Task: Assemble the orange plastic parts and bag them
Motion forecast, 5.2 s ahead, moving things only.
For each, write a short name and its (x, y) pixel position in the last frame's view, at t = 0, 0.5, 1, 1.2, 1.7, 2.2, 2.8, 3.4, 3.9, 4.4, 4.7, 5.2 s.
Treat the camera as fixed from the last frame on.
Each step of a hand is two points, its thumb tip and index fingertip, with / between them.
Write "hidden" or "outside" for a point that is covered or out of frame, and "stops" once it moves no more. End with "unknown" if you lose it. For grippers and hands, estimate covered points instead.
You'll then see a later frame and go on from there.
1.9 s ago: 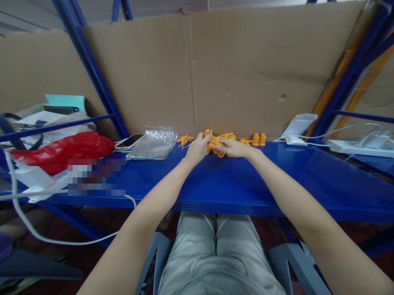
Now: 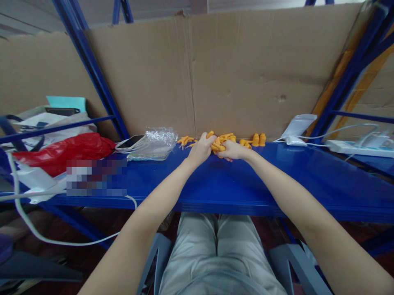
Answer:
left hand: (209, 142)/(215, 141) (208, 144)/(216, 143) (209, 150)/(215, 147) (211, 150)/(216, 147) (210, 146)/(215, 142) (210, 147)/(218, 135) (208, 147)/(218, 130) (209, 149)/(216, 132) (211, 142)/(219, 128) (209, 143)/(214, 132) (214, 145)/(218, 135) (211, 147)/(218, 135)
right hand: (219, 155)/(221, 157) (221, 151)/(220, 153) (223, 149)/(223, 146) (224, 149)/(225, 146) (223, 150)/(224, 147) (222, 149)/(222, 147) (223, 146)/(223, 145) (224, 147)/(223, 144) (224, 144)/(226, 141) (221, 150)/(222, 150) (224, 153)/(224, 155) (225, 148)/(225, 146)

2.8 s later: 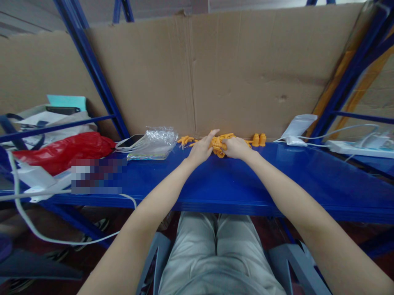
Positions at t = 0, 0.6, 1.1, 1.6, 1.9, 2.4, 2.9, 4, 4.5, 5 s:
right hand: (223, 146)/(223, 145) (224, 147)/(223, 144) (224, 144)/(226, 140) (221, 150)/(222, 149) (224, 153)/(224, 155) (225, 147)/(224, 145) (219, 152)/(221, 150) (221, 144)/(221, 140) (224, 142)/(223, 135) (222, 153)/(228, 157)

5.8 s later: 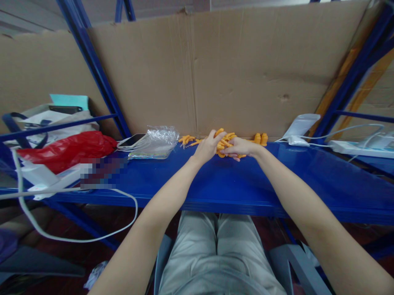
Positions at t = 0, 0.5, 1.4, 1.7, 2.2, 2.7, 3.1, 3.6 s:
left hand: (217, 141)/(225, 134) (215, 142)/(224, 134) (219, 149)/(222, 142) (219, 150)/(220, 143) (211, 146)/(215, 138) (211, 145)/(215, 137) (214, 146)/(215, 138) (213, 145)/(212, 138)
right hand: (218, 154)/(229, 154) (224, 151)/(226, 154) (228, 147)/(229, 145) (228, 148)/(228, 146) (222, 144)/(225, 141) (225, 142)/(226, 140) (230, 140)/(227, 135) (237, 137)/(236, 134)

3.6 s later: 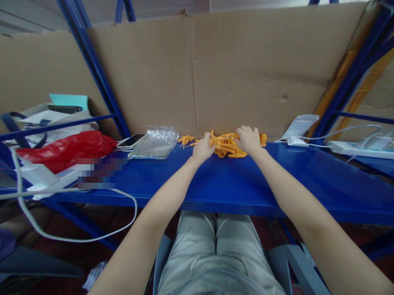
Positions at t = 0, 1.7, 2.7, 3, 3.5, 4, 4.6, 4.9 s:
orange plastic T-shaped handle: hidden hidden hidden hidden hidden (224, 145) (229, 130) (228, 130)
left hand: (212, 145)/(211, 138) (213, 146)/(213, 139) (214, 146)/(214, 139) (212, 146)/(215, 140) (217, 146)/(223, 141) (219, 150)/(227, 141) (226, 144)/(225, 139) (232, 152)/(231, 153)

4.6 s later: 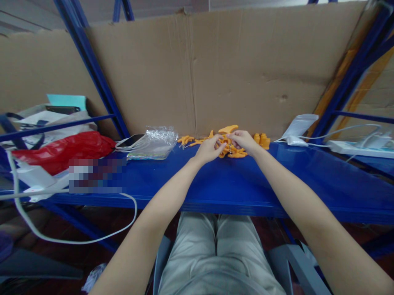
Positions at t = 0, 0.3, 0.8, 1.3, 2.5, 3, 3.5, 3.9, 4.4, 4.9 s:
orange plastic T-shaped handle: (228, 130) (228, 130) (210, 125) (187, 139) stops
long orange plastic part: hidden hidden hidden hidden hidden hidden hidden hidden (227, 147) (227, 139)
left hand: (226, 144)/(224, 139) (232, 153)/(231, 153) (217, 138)/(217, 140) (191, 145)/(193, 143) (194, 147)/(193, 143) (195, 147)/(194, 142) (200, 144)/(200, 145) (198, 149)/(200, 147) (198, 150)/(202, 146) (199, 152)/(203, 145)
right hand: (225, 135)/(232, 139) (224, 133)/(231, 138) (223, 138)/(222, 131) (225, 141)/(223, 138) (225, 143)/(223, 144) (224, 144)/(223, 146) (223, 144)/(223, 147) (228, 148)/(227, 149) (226, 150)/(224, 150) (222, 141)/(222, 141)

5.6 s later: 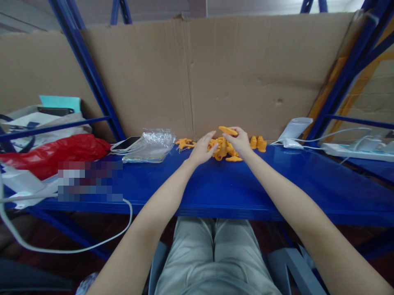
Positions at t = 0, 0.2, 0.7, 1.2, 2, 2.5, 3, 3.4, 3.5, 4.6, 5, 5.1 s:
long orange plastic part: (228, 131) (223, 133) (231, 150) (235, 157) (223, 147) (220, 146) (217, 145) stops
left hand: (216, 144)/(216, 133) (221, 148)/(223, 139) (220, 146)/(223, 137) (222, 153)/(227, 139) (215, 148)/(218, 143) (214, 151)/(215, 145) (210, 150)/(213, 146) (207, 148)/(210, 143) (207, 149)/(210, 144) (212, 150)/(211, 148) (210, 150)/(210, 144) (211, 150)/(211, 144)
right hand: (221, 134)/(224, 131) (218, 134)/(221, 134) (220, 129)/(220, 136) (220, 133)/(218, 147) (220, 153)/(228, 155) (228, 146)/(228, 144) (223, 145)/(222, 145) (219, 147)/(219, 145) (220, 148)/(220, 145) (223, 146)/(221, 142) stops

